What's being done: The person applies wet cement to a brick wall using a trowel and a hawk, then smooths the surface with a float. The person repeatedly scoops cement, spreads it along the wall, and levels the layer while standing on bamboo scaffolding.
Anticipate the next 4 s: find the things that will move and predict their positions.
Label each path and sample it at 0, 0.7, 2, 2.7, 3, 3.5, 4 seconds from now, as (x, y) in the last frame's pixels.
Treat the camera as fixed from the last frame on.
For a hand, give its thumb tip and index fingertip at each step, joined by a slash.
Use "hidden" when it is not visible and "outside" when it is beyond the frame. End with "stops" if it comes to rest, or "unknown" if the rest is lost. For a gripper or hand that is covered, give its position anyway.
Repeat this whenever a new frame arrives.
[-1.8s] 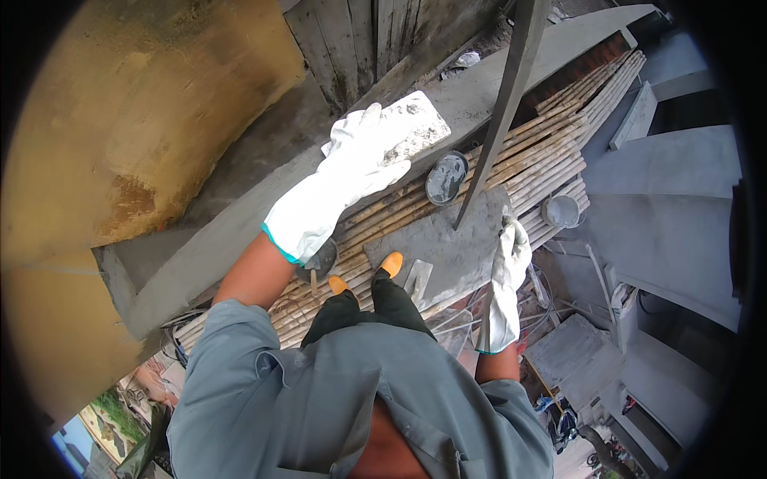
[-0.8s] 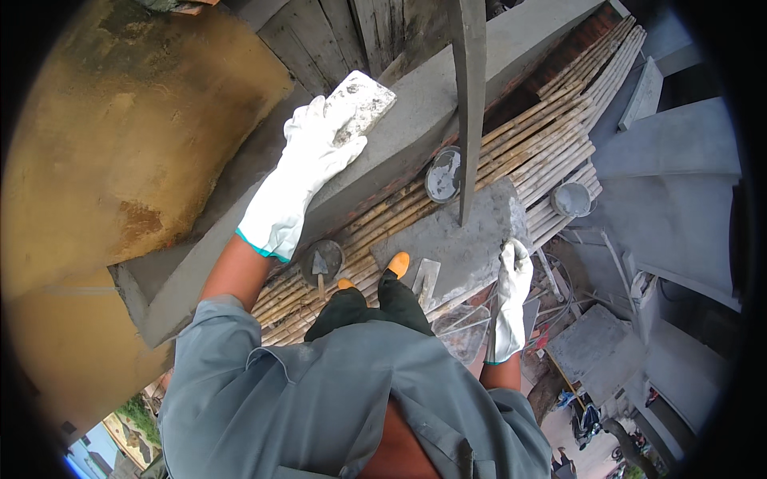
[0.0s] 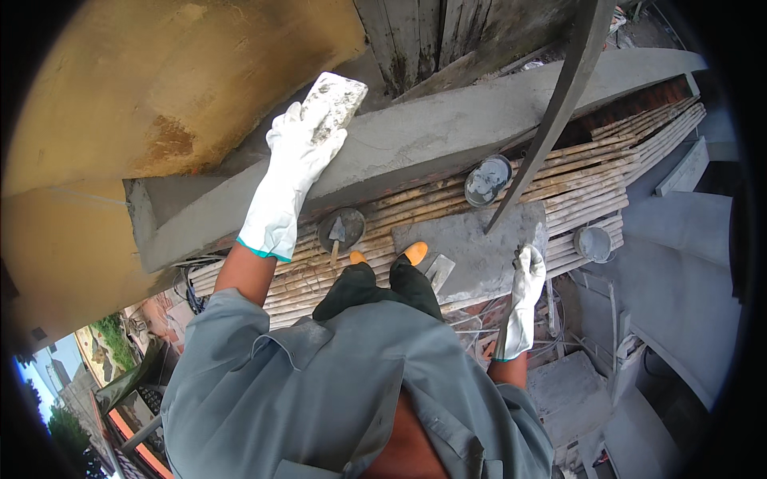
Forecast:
white cement-stained rectangular float: (327, 111) (343, 149) (244, 202) (419, 134) (353, 140) (419, 117) (453, 102)
left hand: (339, 142)/(327, 113) (353, 188)/(338, 149) (245, 228)/(238, 201) (403, 164)/(416, 131) (340, 169)/(350, 135) (405, 147)/(416, 116) (442, 129)/(453, 94)
right hand: (523, 250)/(524, 245) (512, 247)/(511, 244) (444, 291)/(445, 291) (469, 314)/(466, 314) (455, 314)/(453, 313) (456, 319)/(453, 317) (453, 328)/(450, 327)

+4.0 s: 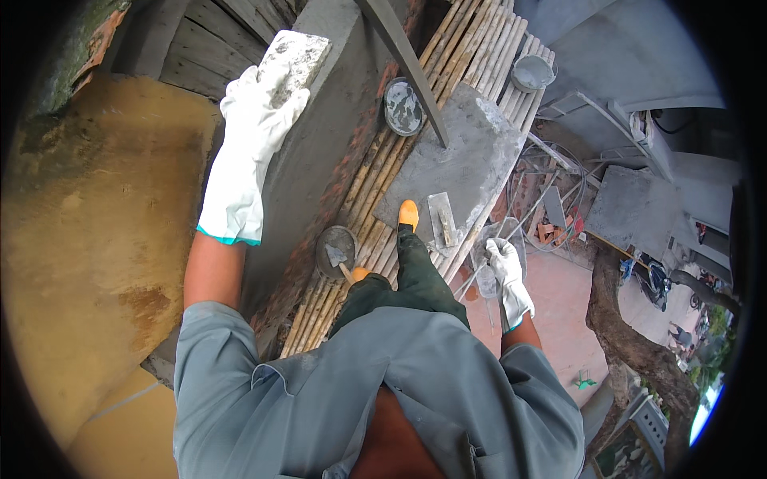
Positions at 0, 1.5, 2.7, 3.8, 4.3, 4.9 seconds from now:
white cement-stained rectangular float: (286, 72) (208, 355) (214, 384) (322, 42) (270, 151) outside
long grey straightedge bar: (397, 42) (397, 42) (397, 42) (397, 42) (397, 42) (515, 19)
left hand: (299, 98)/(281, 67) (223, 362)/(200, 360) (226, 389)/(208, 389) (327, 70)/(311, 46) (278, 186)/(260, 148) (344, 12)/outside
right hand: (487, 242)/(485, 243) (453, 211)/(455, 213) (412, 221)/(417, 219) (495, 224)/(491, 230) (412, 71)/(437, 44) (475, 47)/(486, 40)

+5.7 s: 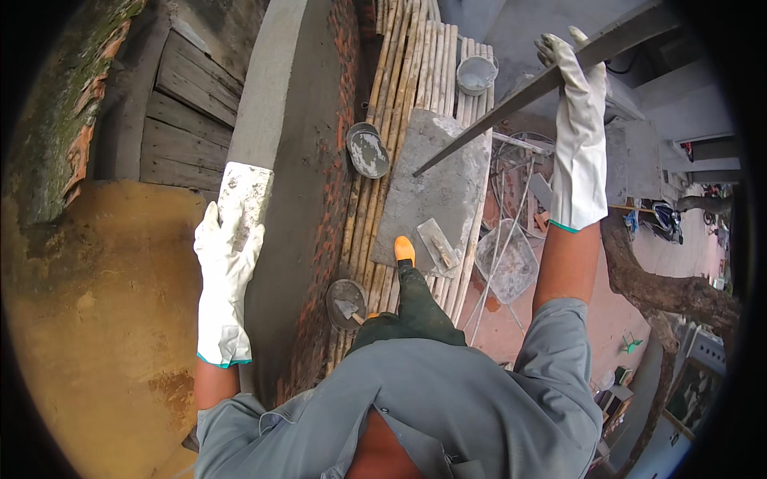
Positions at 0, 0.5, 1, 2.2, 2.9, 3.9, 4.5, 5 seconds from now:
white cement-stained rectangular float: (242, 206) (264, 82) (254, 136) (288, 129) hidden hidden hidden hidden
long grey straightedge bar: (545, 81) (535, 84) (534, 114) (504, 252) (486, 241) (463, 244) (495, 253) (555, 255)
pointed trowel with wooden handle: (351, 313) (351, 313) (351, 313) (351, 313) (351, 313) (338, 326) (345, 312) (369, 270)
dark bucket for sandy mortar: (346, 303) (346, 303) (346, 303) (346, 303) (346, 303) (346, 303) (356, 301) (387, 260)
left hand: (252, 233)/(236, 200) (281, 93)/(261, 77) (257, 156)/(234, 129) (351, 359)/(343, 360) (366, 317)/(364, 324) (349, 338)/(347, 335) (346, 315)/(350, 313) (373, 275)/(374, 274)
right hand: (555, 46)/(564, 35) (564, 36)/(563, 32) (579, 50)/(576, 48) (623, 242)/(611, 213) (555, 247)/(547, 240) (477, 256)/(475, 256) (522, 251)/(517, 248) (657, 263)/(649, 251)

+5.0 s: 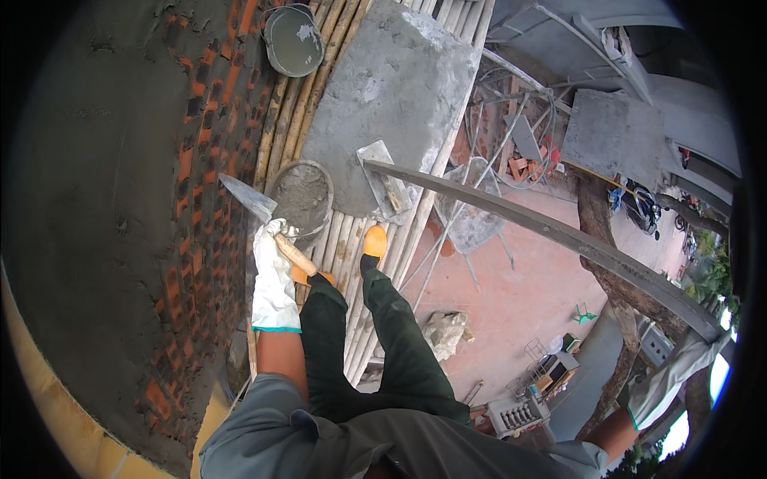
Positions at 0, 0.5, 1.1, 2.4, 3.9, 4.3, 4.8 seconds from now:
long grey straightedge bar: (557, 234) (537, 200) (537, 144) (302, 109) (306, 101) stops
pointed trowel with wooden handle: (265, 218) (294, 161) (311, 167) (245, 181) (300, 177) (288, 209) (238, 244)
dark bucket for sandy mortar: (298, 201) (322, 157) (315, 159) (315, 159) (348, 154) (341, 167) (301, 208)
left hand: (276, 224)/(279, 221) (301, 178)/(302, 178) (326, 208)/(317, 203) (256, 212)/(245, 207) (309, 174)/(311, 178) (291, 210)/(301, 207) (261, 263)/(264, 258)
right hand: (698, 306)/(689, 279) (595, 204)/(583, 186) (608, 56)/(566, 51) (293, 226)/(300, 212) (371, 121)/(377, 137) (326, 176)/(349, 196) (266, 254)/(287, 249)

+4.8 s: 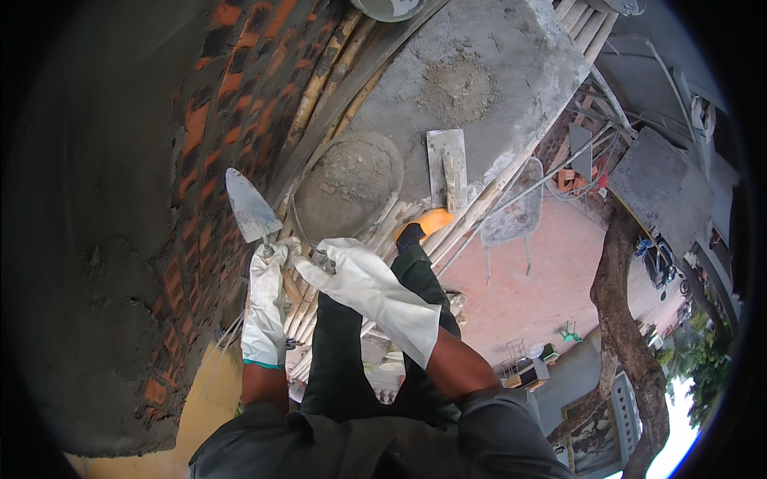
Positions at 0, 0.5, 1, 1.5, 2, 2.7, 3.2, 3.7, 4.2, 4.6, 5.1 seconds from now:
pointed trowel with wooden handle: (260, 228) (266, 256) (268, 259) (287, 163) outside (401, 42) (436, 98) (411, 97) (382, 15) (347, 14) outside
dark bucket for sandy mortar: (348, 189) (313, 225) (290, 246) (284, 240) stops
flat rectangular hawk with wooden handle: (447, 170) (447, 170) (447, 170) (447, 170) (447, 170) (447, 170) (447, 170) (447, 170) (437, 171) (431, 187) (432, 186)
left hand: (285, 248)/(289, 241) (282, 283)/(283, 282) (276, 281)/(273, 281) (297, 190)/(291, 193) (365, 17)/(352, 24) (386, 78)/(373, 62) (415, 121)/(402, 111) (391, 127)/(386, 119) (372, 45)/(355, 42) (345, 46)/(339, 48) (373, 6)/(371, 10)
right hand: (300, 269)/(324, 252) (302, 326)/(323, 309) (417, 234)/(421, 236) (412, 234)/(411, 239) (407, 250)/(402, 250) (401, 246)/(397, 245) (391, 252)/(386, 252) (431, 190)/(451, 187) (426, 191)/(434, 193) (419, 211)/(426, 212) (419, 211)/(425, 212)

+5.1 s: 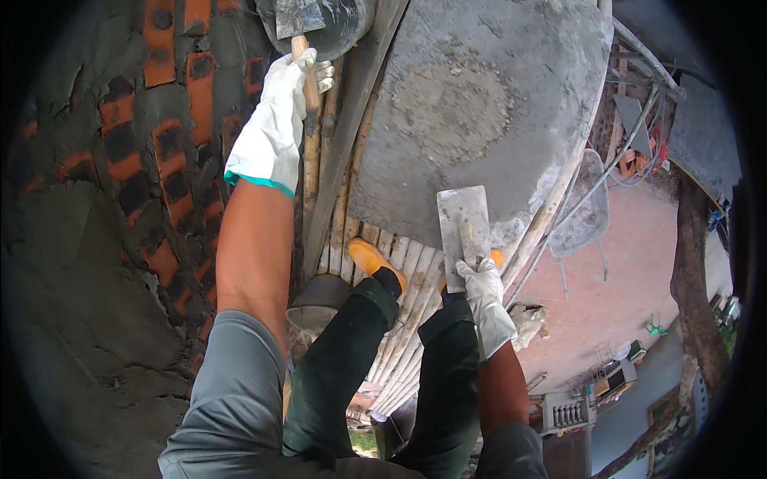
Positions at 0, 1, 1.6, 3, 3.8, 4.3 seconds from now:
pointed trowel with wooden handle: (297, 26) (297, 45) (305, 26) hidden outside (454, 149)
grey bucket of cement slurry: (318, 17) (318, 17) (318, 17) (317, 17) (324, 27) (367, 253)
flat rectangular hawk with wooden handle: (465, 235) (465, 236) (465, 227) (469, 217) (472, 223) (472, 223)
left hand: (313, 47)/(318, 51) (316, 90)/(309, 92) (321, 46)/(319, 54) outside (285, 15)/(274, 8) (334, 276)/(306, 262)
right hand: (457, 264)/(467, 261) (458, 264)/(468, 261) (458, 253)/(468, 253) (464, 243)/(469, 244) (485, 272)/(480, 279) (411, 268)/(442, 259)

